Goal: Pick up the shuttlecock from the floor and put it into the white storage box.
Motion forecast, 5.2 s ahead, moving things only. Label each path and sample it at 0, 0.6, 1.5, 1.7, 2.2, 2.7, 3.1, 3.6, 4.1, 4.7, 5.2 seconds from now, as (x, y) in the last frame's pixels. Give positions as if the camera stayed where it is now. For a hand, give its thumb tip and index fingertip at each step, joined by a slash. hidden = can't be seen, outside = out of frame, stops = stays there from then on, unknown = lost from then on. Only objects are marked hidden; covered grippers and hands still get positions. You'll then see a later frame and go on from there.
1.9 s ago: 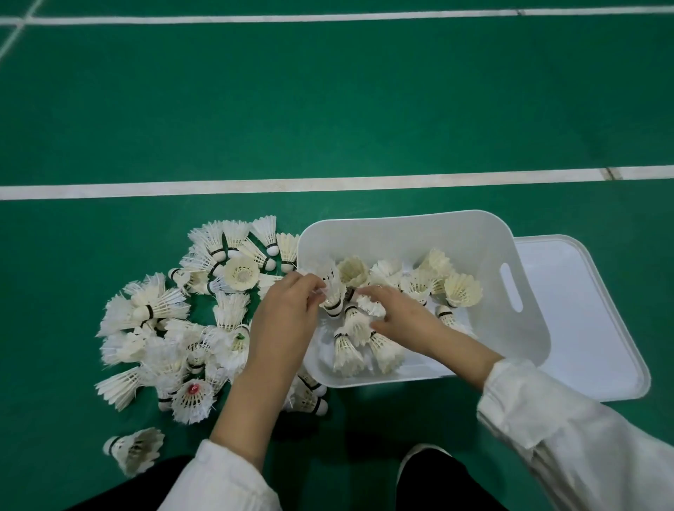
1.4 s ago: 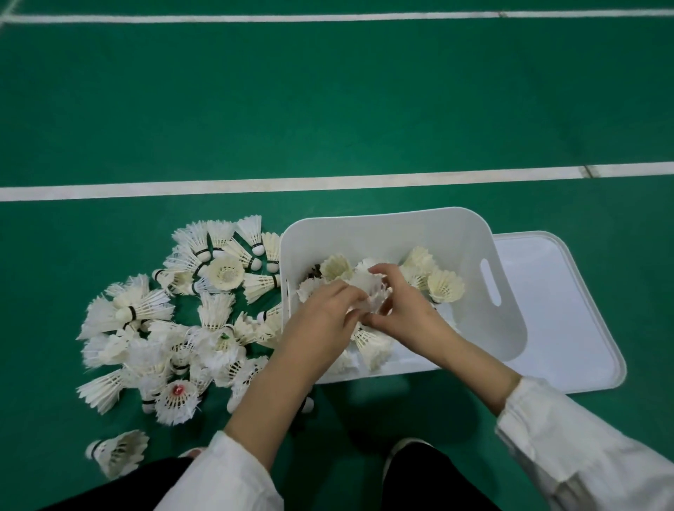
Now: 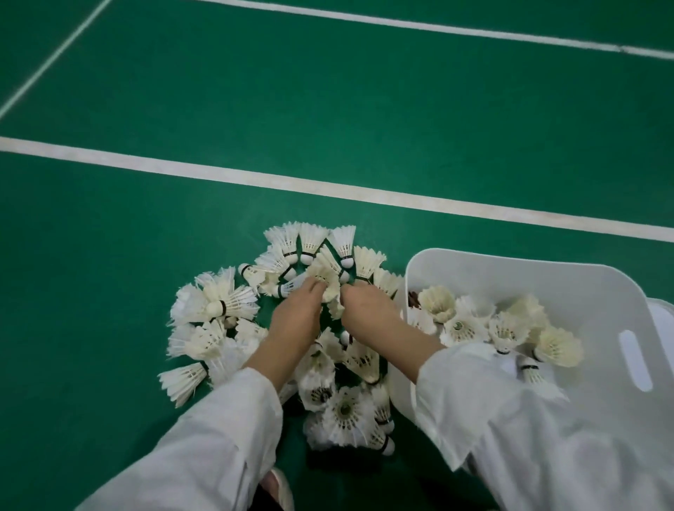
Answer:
cream shuttlecock: (324, 272) (294, 275) (285, 264) (278, 260) (272, 252) (285, 227) (460, 231) (501, 310) (513, 332) (508, 335) (503, 339)
white shuttlecock: (301, 322) (301, 322) (305, 311) (304, 307) (309, 290) (324, 266) (475, 288) (506, 363) (523, 370) (588, 364) (529, 343)
cream shuttlecock: hidden (350, 291) (347, 290) (340, 295) (336, 317) (381, 268) (549, 304) (502, 360) (495, 364) (487, 368) (487, 368)
left hand: (310, 308)/(322, 282) (287, 262)/(287, 267) (304, 302)/(300, 302) (300, 285)/(297, 285) (297, 279)/(296, 282) (316, 261)/(309, 264) (473, 283)/(462, 282) (506, 348)/(497, 347) (518, 368)/(511, 367) (491, 329)/(492, 300) (496, 354)/(491, 350)
right hand: (355, 307)/(349, 300) (340, 316)/(330, 299) (363, 296)/(357, 300) (349, 296)/(348, 302) (356, 324)/(347, 323) (404, 262)/(397, 265) (595, 322)/(589, 327) (544, 373)/(539, 377) (523, 382)/(527, 338) (580, 363)/(589, 373) (545, 358)/(542, 353)

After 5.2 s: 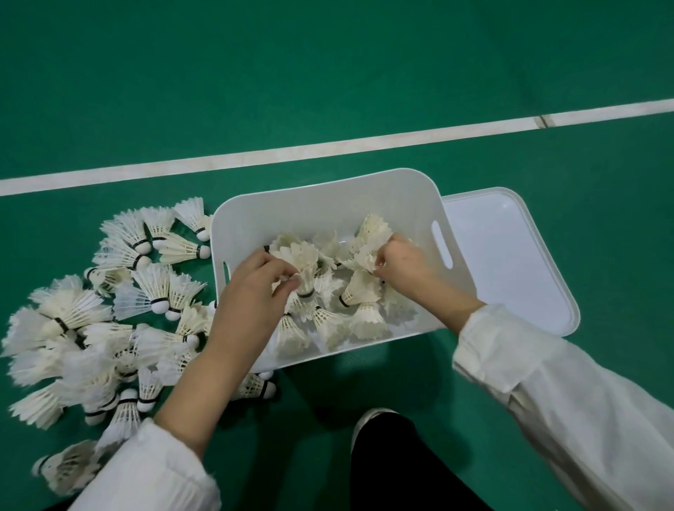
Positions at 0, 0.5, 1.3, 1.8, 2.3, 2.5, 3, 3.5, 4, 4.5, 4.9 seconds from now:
cream shuttlecock: (300, 261) (314, 266) (307, 268) hidden hidden hidden hidden hidden hidden hidden hidden
white shuttlecock: (368, 258) (372, 260) (346, 226) (347, 234) (348, 241) stops
cream shuttlecock: (154, 287) (154, 287) (154, 287) (154, 287) (154, 287) (157, 291) (129, 252) (165, 288) (136, 259) (195, 232) (237, 229)
white shuttlecock with green dot: (181, 295) (181, 295) (181, 295) (181, 295) (181, 295) (181, 291) (166, 226) (152, 236) (259, 213) (256, 296) (257, 310)
ragged white shuttlecock: hidden hidden hidden hidden hidden hidden hidden hidden (102, 221) (161, 183) (205, 186)
left hand: (297, 277)/(296, 275) (309, 277)/(308, 277) (243, 256)/(248, 246) (134, 310)/(138, 311) (137, 278)/(128, 251) (153, 284)/(144, 268) (140, 280)/(151, 269) (171, 310)/(170, 304) (125, 241)/(129, 243) (192, 218)/(183, 221) (229, 223)/(225, 223)
right hand: (379, 267)/(381, 264) (386, 271)/(387, 264) (347, 232)/(350, 235) (278, 243)/(283, 245) (179, 273)/(182, 270) (183, 290)/(187, 278) (173, 234)/(177, 231) (156, 222)/(158, 217) (272, 213)/(275, 211) (262, 307)/(260, 301) (271, 255)/(266, 237)

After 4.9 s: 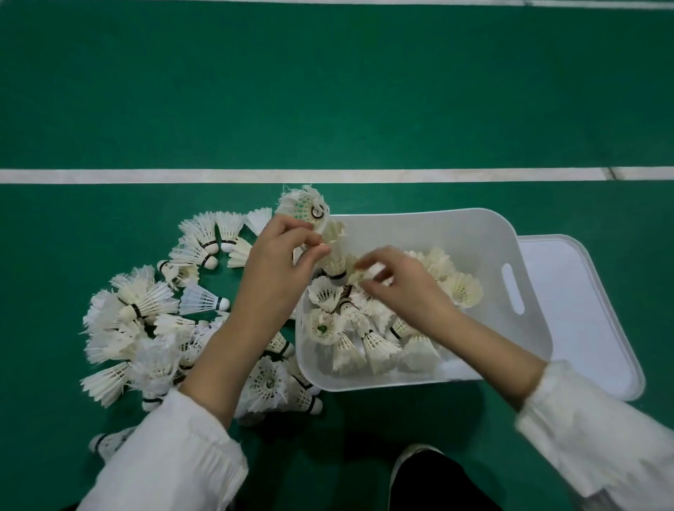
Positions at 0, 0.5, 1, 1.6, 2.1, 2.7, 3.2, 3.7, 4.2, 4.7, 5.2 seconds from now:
cream shuttlecock: (334, 251) (375, 272) (347, 279) (356, 292) (356, 292) (356, 292) (356, 292) (356, 292) (356, 292) hidden hidden
ragged white shuttlecock: (304, 206) (325, 207) (314, 245) (336, 257) (385, 244) (377, 265) stops
white shuttlecock: hidden hidden hidden hidden hidden (233, 325) (226, 318) (211, 273) (205, 260) (280, 241) (354, 281)
bluish white shuttlecock: (201, 300) (201, 300) (201, 300) (201, 300) (201, 300) (201, 300) (201, 300) (201, 300) (172, 255) (219, 214) (301, 238)
cream shuttlecock: (270, 338) (270, 338) (270, 338) (270, 338) (270, 338) (270, 338) (257, 327) (243, 314) (228, 300) (364, 258) (322, 348)
left hand: (328, 244)/(322, 244) (345, 239)/(344, 226) (316, 257)/(315, 257) (333, 269)/(331, 264) (329, 255)/(329, 235) (215, 332)/(214, 325) (222, 316)/(222, 326) (202, 276)/(201, 275) (193, 264)/(189, 273) (270, 253)/(262, 254) (342, 288)/(333, 286)
right hand: (355, 278)/(351, 260) (379, 260)/(379, 234) (353, 287)/(355, 289) (375, 265)/(371, 250) (389, 255)/(388, 255) (372, 257)/(369, 249) (246, 316)/(239, 307) (256, 329)/(254, 324) (259, 309)/(238, 299) (374, 277)/(372, 275) (341, 359)/(327, 356)

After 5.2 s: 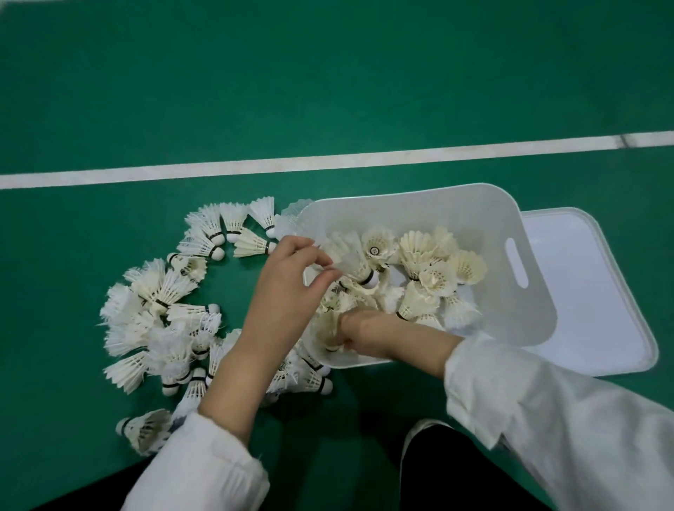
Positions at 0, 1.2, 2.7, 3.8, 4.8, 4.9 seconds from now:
white shuttlecock: (352, 260) (397, 261) hidden hidden hidden hidden
bluish white shuttlecock: (298, 220) (356, 259) (367, 313) stops
cream shuttlecock: (252, 244) (252, 244) (252, 244) (195, 204) (166, 166) (160, 150)
white shuttlecock: (206, 222) (206, 222) (206, 222) hidden (205, 192) (208, 180)
cream shuttlecock: (285, 231) (285, 231) (285, 231) (261, 240) (243, 202) (259, 189)
left hand: (341, 268)/(333, 267) (355, 264)/(357, 261) (241, 246)/(228, 235) (183, 203)/(185, 192) (193, 188)/(183, 191) (196, 176)/(184, 182)
right hand: (346, 340)/(333, 337) (405, 278)/(399, 278) (290, 235)/(294, 242) (263, 229)/(265, 228) (249, 195)/(250, 198) (265, 186)/(265, 188)

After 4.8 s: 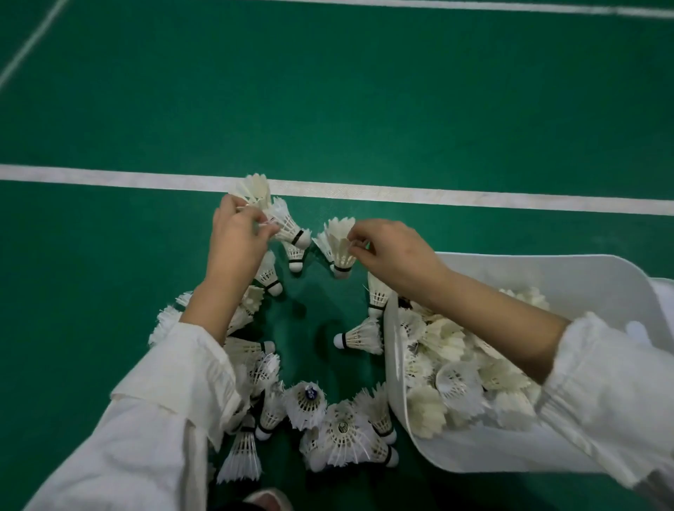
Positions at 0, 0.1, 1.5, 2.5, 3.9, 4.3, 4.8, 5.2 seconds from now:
cream shuttlecock: (254, 193) (261, 179) (501, 313) (467, 342) hidden hidden hidden hidden
white shuttlecock: (286, 222) (301, 214) (521, 353) (503, 379) hidden hidden hidden hidden
cream shuttlecock: (340, 245) (371, 239) (481, 417) stops
shuttlecock with purple sticker: (305, 404) (305, 404) (305, 404) (305, 404) (315, 403) (298, 388) (234, 324) (229, 333)
ragged white shuttlecock: (344, 432) (344, 432) (344, 432) (344, 432) (344, 432) (340, 417) (330, 395) (302, 358)
left hand: (280, 220)/(266, 221) (295, 212)/(277, 216) (511, 362)/(499, 357) (455, 362)/(462, 364) (324, 392)/(307, 396) (304, 395)/(299, 409) (210, 328)/(212, 331) (218, 388)/(222, 383)
right hand: (352, 241)/(348, 242) (386, 240)/(379, 239) (537, 383)/(521, 340) (529, 402)/(505, 377) (336, 397)/(351, 385) (340, 474)/(338, 442) (344, 406)/(334, 393) (315, 367)/(311, 366)

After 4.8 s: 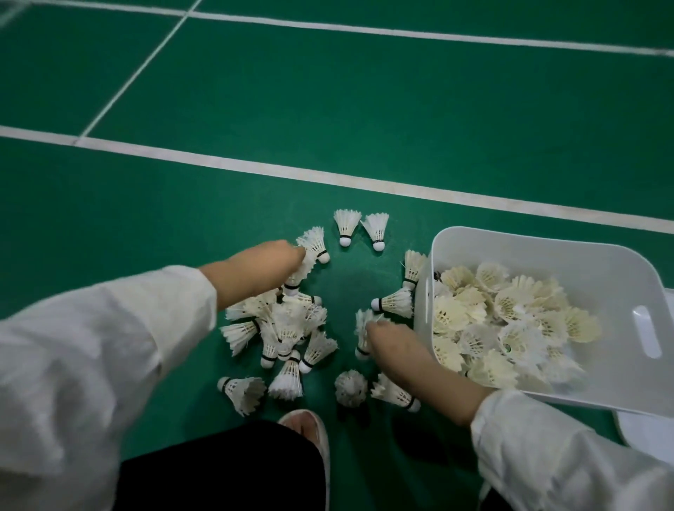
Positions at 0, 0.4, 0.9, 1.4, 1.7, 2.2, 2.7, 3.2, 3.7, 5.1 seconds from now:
shuttlecock with purple sticker: (302, 263) (295, 273) (272, 263) (329, 185) (477, 177) (472, 237) (466, 258) (523, 273) (476, 252) hidden
white shuttlecock: hidden hidden (287, 296) (348, 230) (463, 238) (480, 278) (486, 297) (534, 324) (577, 299) hidden
ragged white shuttlecock: (368, 332) (350, 297) (349, 284) (404, 216) (556, 238) (525, 289) (507, 305) (507, 305) (507, 305) hidden
left hand: (288, 259)/(288, 262) (286, 308)/(287, 307) (283, 302)/(277, 296) (343, 225)/(332, 214) (465, 225)/(455, 211) (471, 275)/(460, 273) (476, 298)/(466, 292) (527, 308)/(519, 303) (496, 272)/(485, 256) (397, 247)/(391, 255)
right hand: (379, 337)/(371, 330) (361, 302)/(357, 303) (359, 293)/(356, 289) (408, 202)/(407, 206) (567, 231)/(568, 236) (535, 297)/(526, 296) (529, 314)/(514, 297) (524, 318)/(519, 299) (565, 296)/(573, 299) (459, 254)/(457, 258)

